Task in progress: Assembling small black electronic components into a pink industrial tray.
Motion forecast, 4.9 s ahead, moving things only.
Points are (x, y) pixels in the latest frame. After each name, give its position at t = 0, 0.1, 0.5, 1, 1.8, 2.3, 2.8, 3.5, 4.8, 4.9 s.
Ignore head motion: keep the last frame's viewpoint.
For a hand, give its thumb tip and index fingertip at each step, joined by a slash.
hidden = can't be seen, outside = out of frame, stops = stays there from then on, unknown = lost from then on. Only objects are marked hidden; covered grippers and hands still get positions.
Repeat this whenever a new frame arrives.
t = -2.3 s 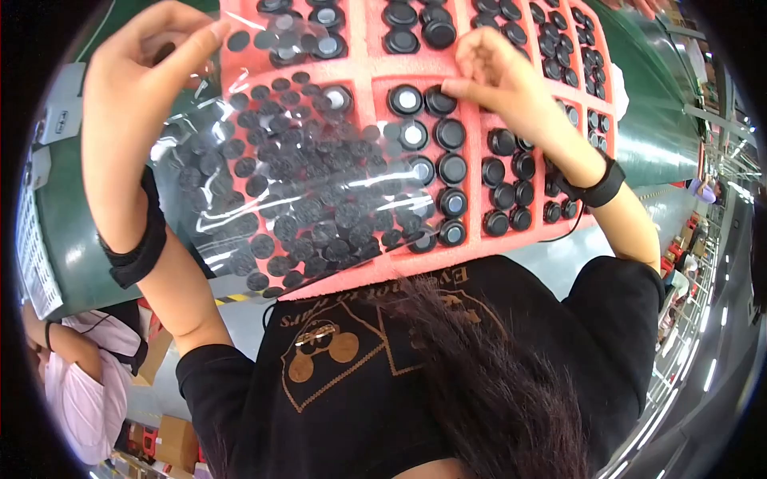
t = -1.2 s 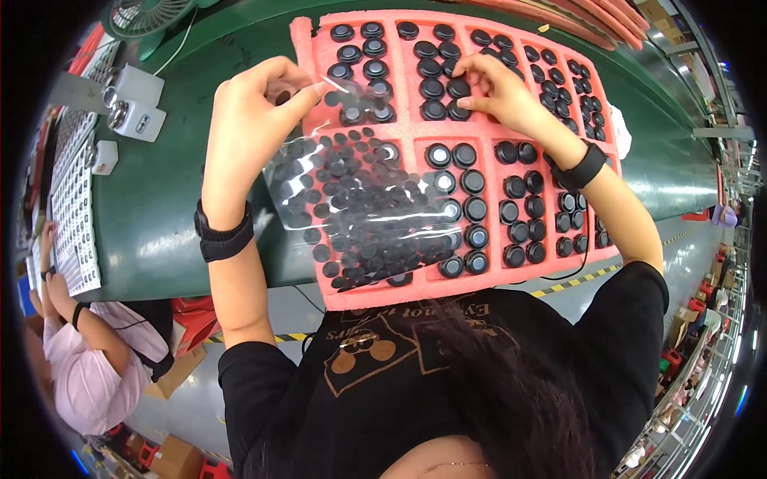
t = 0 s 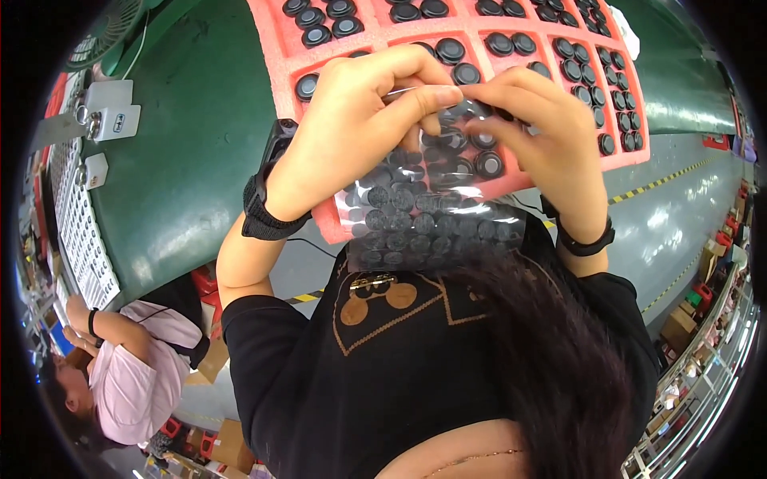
clear plastic sheet of black round stickers: (425, 198) (429, 200) (436, 204) (434, 217) (443, 221) (446, 221) (447, 222) (444, 217) (396, 209) (395, 209)
left hand: (443, 99)/(448, 94) (449, 99)/(455, 99) (446, 104)/(455, 100) (456, 136)/(460, 136) (460, 135)/(463, 132) (461, 128)/(454, 129) unknown
right hand: (477, 131)/(468, 85) (491, 140)/(477, 95) (487, 124)/(482, 94) (506, 147)/(504, 131) (508, 147)/(508, 101) (532, 139)/(572, 64) (519, 146)/(561, 64) (513, 136)/(566, 82) (499, 130)/(519, 67) (500, 125)/(527, 64)

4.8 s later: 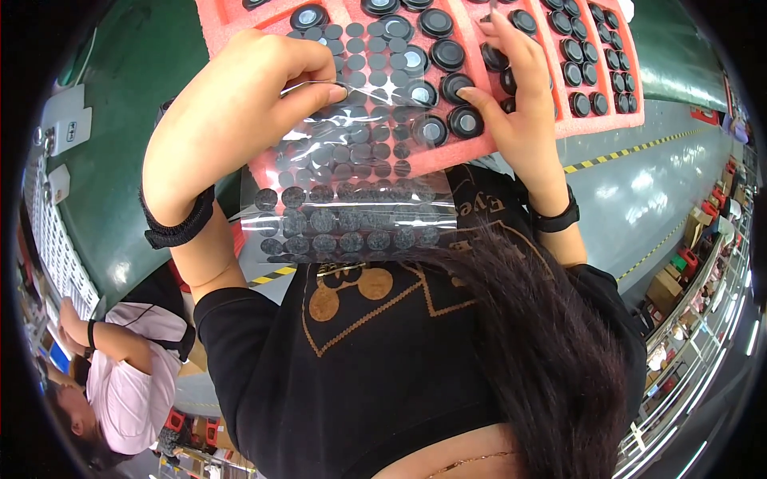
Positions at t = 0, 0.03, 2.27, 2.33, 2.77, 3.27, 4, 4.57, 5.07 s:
clear plastic sheet of black round stickers: (354, 180) (353, 180) hidden hidden (133, 91) (298, 87) (311, 108) (222, 50) (218, 54)
right hand: (470, 86)/(492, 17) (472, 81)/(503, 14) (446, 131)/(446, 123) (445, 131)/(447, 123) (461, 95)/(481, 44) (446, 73)/(441, 30) (468, 71)/(486, 39) (445, 69)/(441, 17) (442, 79)/(450, 20)

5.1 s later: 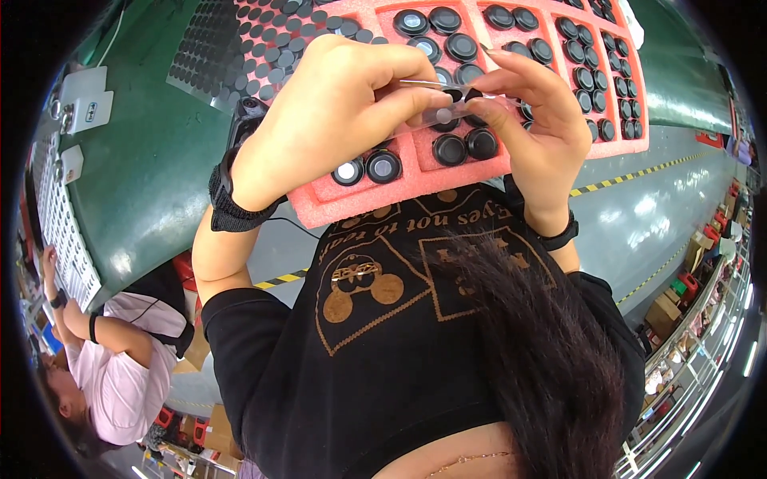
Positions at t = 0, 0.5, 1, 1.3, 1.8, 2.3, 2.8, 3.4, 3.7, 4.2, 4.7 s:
left hand: (423, 94)/(422, 93) (429, 84)/(426, 91) (437, 84)/(430, 102) (436, 78)/(429, 95) (433, 80)/(416, 107) (433, 78)/(420, 101) (430, 82)/(417, 107) (429, 80)/(416, 105) (428, 79)/(416, 101) (426, 71)/(413, 94) (440, 82)/(418, 101)
right hand: (473, 106)/(486, 54) (473, 94)/(497, 41) (480, 102)/(512, 72) (486, 99)/(537, 66) (475, 107)/(514, 76) (471, 102)/(501, 67) (471, 105)/(492, 83) (467, 103)/(476, 83) (466, 105)/(482, 84) (465, 93)/(526, 41) (447, 104)/(498, 41)

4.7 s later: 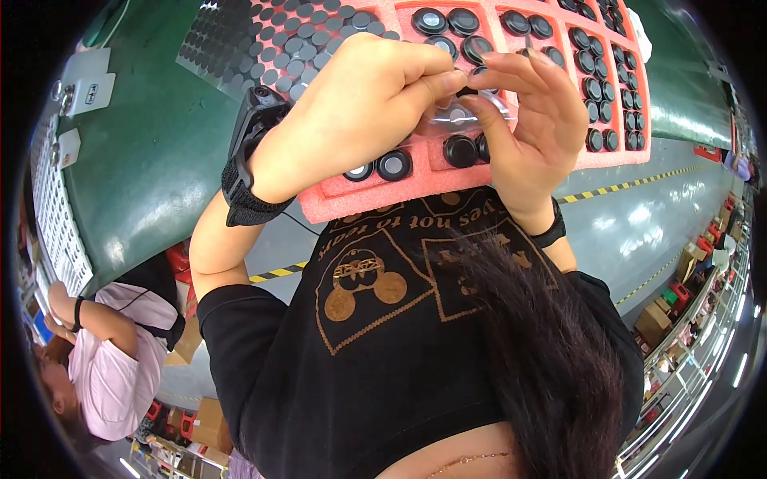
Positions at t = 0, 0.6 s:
right hand: (461, 103)/(520, 44) (474, 101)/(535, 28)

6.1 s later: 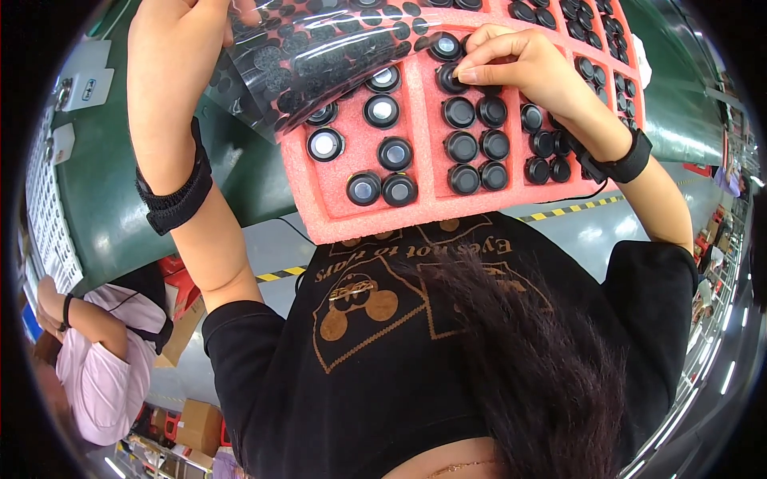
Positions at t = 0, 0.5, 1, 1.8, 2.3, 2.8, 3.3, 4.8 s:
clear plastic sheet of black round stickers: (314, 57) (309, 31) (303, 34) (397, 117) (403, 129) (405, 106) (393, 101) (281, 56)
left hand: outside outside outside (415, 47)/(404, 50) (422, 47)/(430, 71) (410, 35)/(395, 66) (398, 28)/(380, 49) outside/(192, 2)
right hand: (468, 77)/(462, 74) (468, 59)/(462, 55) (457, 50)/(443, 15) (423, 62)/(412, 21) (447, 74)/(445, 51) (430, 63)/(426, 35) (477, 74)/(478, 46) (436, 52)/(430, 25)

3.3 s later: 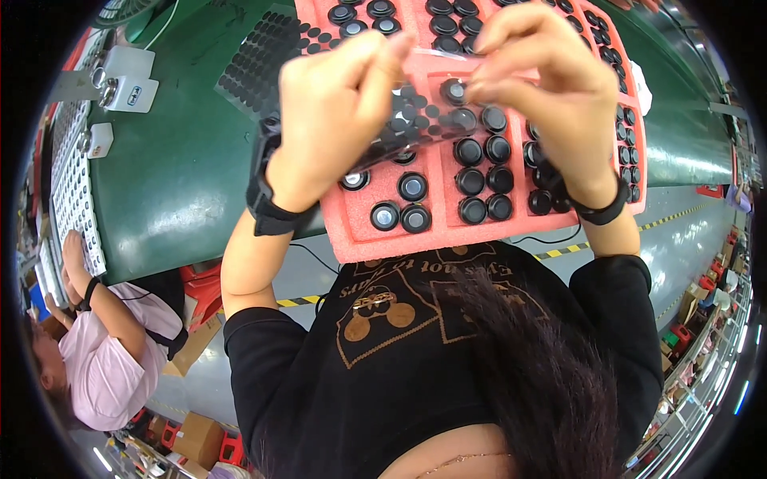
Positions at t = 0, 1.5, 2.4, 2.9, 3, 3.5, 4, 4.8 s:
clear plastic sheet of black round stickers: (401, 120) (303, 80) (308, 7) (115, 63) (118, 76) (380, 83) (379, 93) (390, 117)
left hand: (402, 51)/(388, 72) (208, 1)/(224, 26) outside unknown
right hand: (474, 88)/(470, 60) (447, 78)/(441, 52) outside unknown

